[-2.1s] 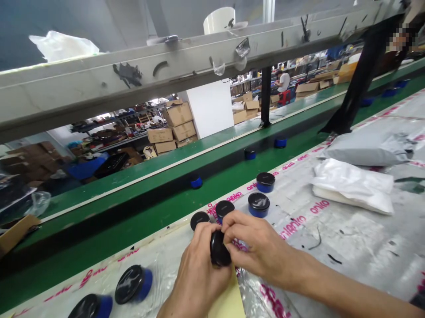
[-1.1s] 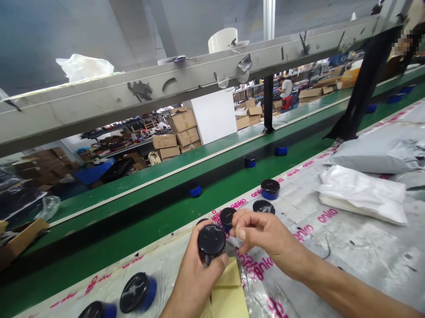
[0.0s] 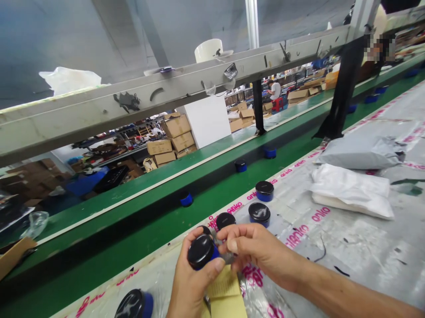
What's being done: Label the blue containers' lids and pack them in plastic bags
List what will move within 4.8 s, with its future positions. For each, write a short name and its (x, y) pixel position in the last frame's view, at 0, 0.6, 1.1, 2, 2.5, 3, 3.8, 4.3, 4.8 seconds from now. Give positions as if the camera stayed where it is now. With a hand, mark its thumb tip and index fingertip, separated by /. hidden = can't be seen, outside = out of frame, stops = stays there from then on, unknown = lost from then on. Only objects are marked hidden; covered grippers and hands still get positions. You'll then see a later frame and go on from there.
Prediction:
blue container with black lid: (203, 253) (209, 254) (214, 252) (217, 247) (216, 246) (216, 246) (216, 247) (217, 249) (218, 251)
left hand: (221, 257)/(203, 232) (228, 253)/(200, 236) (228, 252)/(211, 231) (228, 252)/(213, 229) (231, 251)/(209, 230) (234, 251)/(210, 231) (233, 251)/(211, 231) (233, 252)/(210, 233) (234, 254)/(211, 235)
right hand: (226, 245)/(228, 250) (226, 243)/(230, 251) (229, 245)/(235, 253) (232, 246)/(230, 251) (233, 245)/(229, 250) (232, 247)/(229, 250) (233, 247)/(231, 249) (226, 245)/(227, 248) (222, 257)/(226, 239)

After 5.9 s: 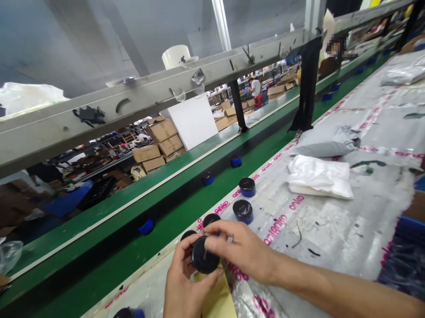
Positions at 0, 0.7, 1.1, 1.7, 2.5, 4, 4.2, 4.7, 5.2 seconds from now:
blue container with black lid: (205, 254) (265, 201) (260, 200) stops
blue container with black lid: (146, 226) (146, 226) (146, 226) (146, 226) (146, 226) (124, 231) (140, 216) (263, 159) (274, 166)
blue container with black lid: (207, 178) (207, 178) (207, 178) (165, 219) outside hidden hidden hidden hidden
blue container with black lid: (236, 162) (236, 162) (236, 162) (236, 162) (236, 162) (213, 164) (227, 157) (273, 162) (285, 158)
right hand: (204, 253)/(203, 247) (262, 204)/(258, 188) (209, 181)/(208, 167) (154, 227)/(155, 213) outside (218, 172)/(213, 159) (232, 167)/(226, 153) (278, 172)/(267, 160) (295, 175)/(298, 168)

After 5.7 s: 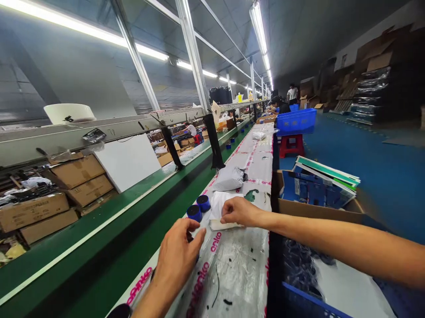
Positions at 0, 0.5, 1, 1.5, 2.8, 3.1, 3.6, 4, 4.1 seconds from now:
blue container with black lid: (190, 254) (190, 254) (190, 254) (190, 254) (190, 254) (190, 254) (198, 252) (196, 247) (196, 248)
clear plastic bag: (222, 224) (213, 224) (192, 232) (193, 218) (178, 238) (178, 242) (189, 244) stops
left hand: (205, 227)/(203, 229) (214, 218)/(210, 225) (176, 232)/(173, 238) (173, 252)/(178, 260) (172, 256)/(174, 258) (172, 261)/(175, 261) (182, 262)/(188, 263) (186, 263)/(190, 264) (186, 263)/(191, 264)
right hand: (222, 221)/(226, 220) (213, 226)/(216, 229) (209, 225)/(211, 225) (189, 238)/(195, 235) (200, 241)/(197, 242) (203, 242)/(200, 244) (210, 247)/(213, 251) unknown

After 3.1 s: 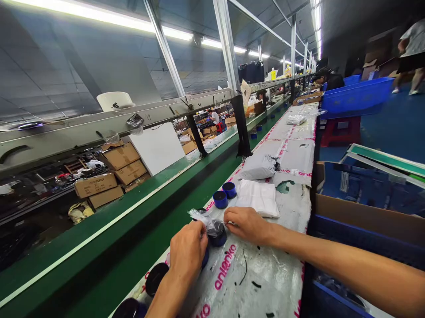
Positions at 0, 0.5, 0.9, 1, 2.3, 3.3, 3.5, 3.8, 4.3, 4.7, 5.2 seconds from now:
blue container with black lid: (217, 234) (224, 231) (221, 227) (222, 227) hidden hidden hidden hidden hidden hidden (230, 221)
clear plastic bag: (205, 220) (215, 223) (216, 221) (216, 221) hidden hidden hidden hidden hidden hidden (229, 219)
clear plastic bag: hidden hidden hidden hidden (194, 233) (197, 259) (195, 263) (189, 251) (184, 251) (185, 243) (184, 193)
left hand: (200, 236)/(203, 236) (209, 238)/(214, 240) (213, 239)/(217, 241) (213, 239)/(217, 241) (187, 205)/(197, 203) (188, 238)/(182, 261) (184, 238)/(182, 254) (180, 233)/(177, 246) (182, 242)/(182, 251) (179, 240)/(177, 254) (174, 195)/(175, 199)
right hand: (229, 224)/(226, 225) (237, 229)/(239, 233) unknown

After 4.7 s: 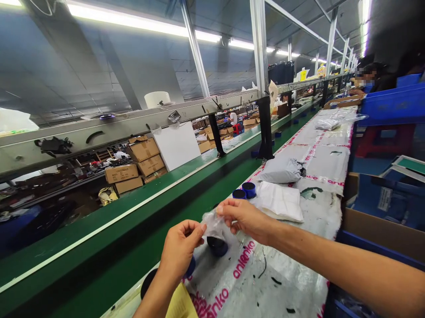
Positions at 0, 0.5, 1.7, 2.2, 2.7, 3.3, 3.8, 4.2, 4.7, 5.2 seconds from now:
clear plastic bag: (214, 224) (209, 184) (218, 203) (220, 205) (218, 204) (218, 202) (224, 203) stops
left hand: (207, 223)/(203, 235) (199, 185)/(199, 189) (209, 216)/(212, 220) (213, 222)/(213, 224) (210, 217)/(212, 221) (208, 202)/(206, 206) (218, 194)/(213, 193) (225, 198)/(224, 203) (255, 214)/(257, 217) (264, 227)/(262, 226)
right hand: (217, 211)/(220, 213) (216, 179)/(217, 180) (231, 207)/(231, 209) (232, 211)/(235, 212) unknown

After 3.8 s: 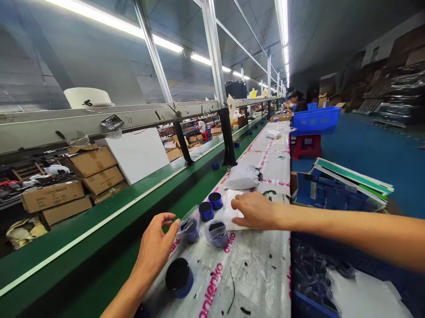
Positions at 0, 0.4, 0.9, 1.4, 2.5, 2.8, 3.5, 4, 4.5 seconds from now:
blue container with black lid: (179, 277) (179, 277) (179, 277) (179, 277) (179, 277) (179, 277) (179, 277) (179, 277) (179, 291)
clear plastic bag: hidden hidden hidden hidden (235, 204) (229, 205) (162, 247) (168, 261) (171, 270)
left hand: (179, 218)/(174, 217) (186, 224)/(186, 229) (219, 238)/(222, 240) (231, 250)/(229, 248) (238, 220)/(237, 219) (233, 198)/(231, 210) (147, 271)/(153, 255) (158, 296)/(165, 293) (166, 304)/(167, 311)
right hand: (232, 217)/(235, 208) (239, 216)/(239, 217) (242, 213)/(244, 215) (241, 215)/(243, 217) (239, 204)/(242, 206) (233, 211)/(234, 208) (183, 247)/(184, 250) (195, 266)/(198, 266) (197, 274)/(201, 277)

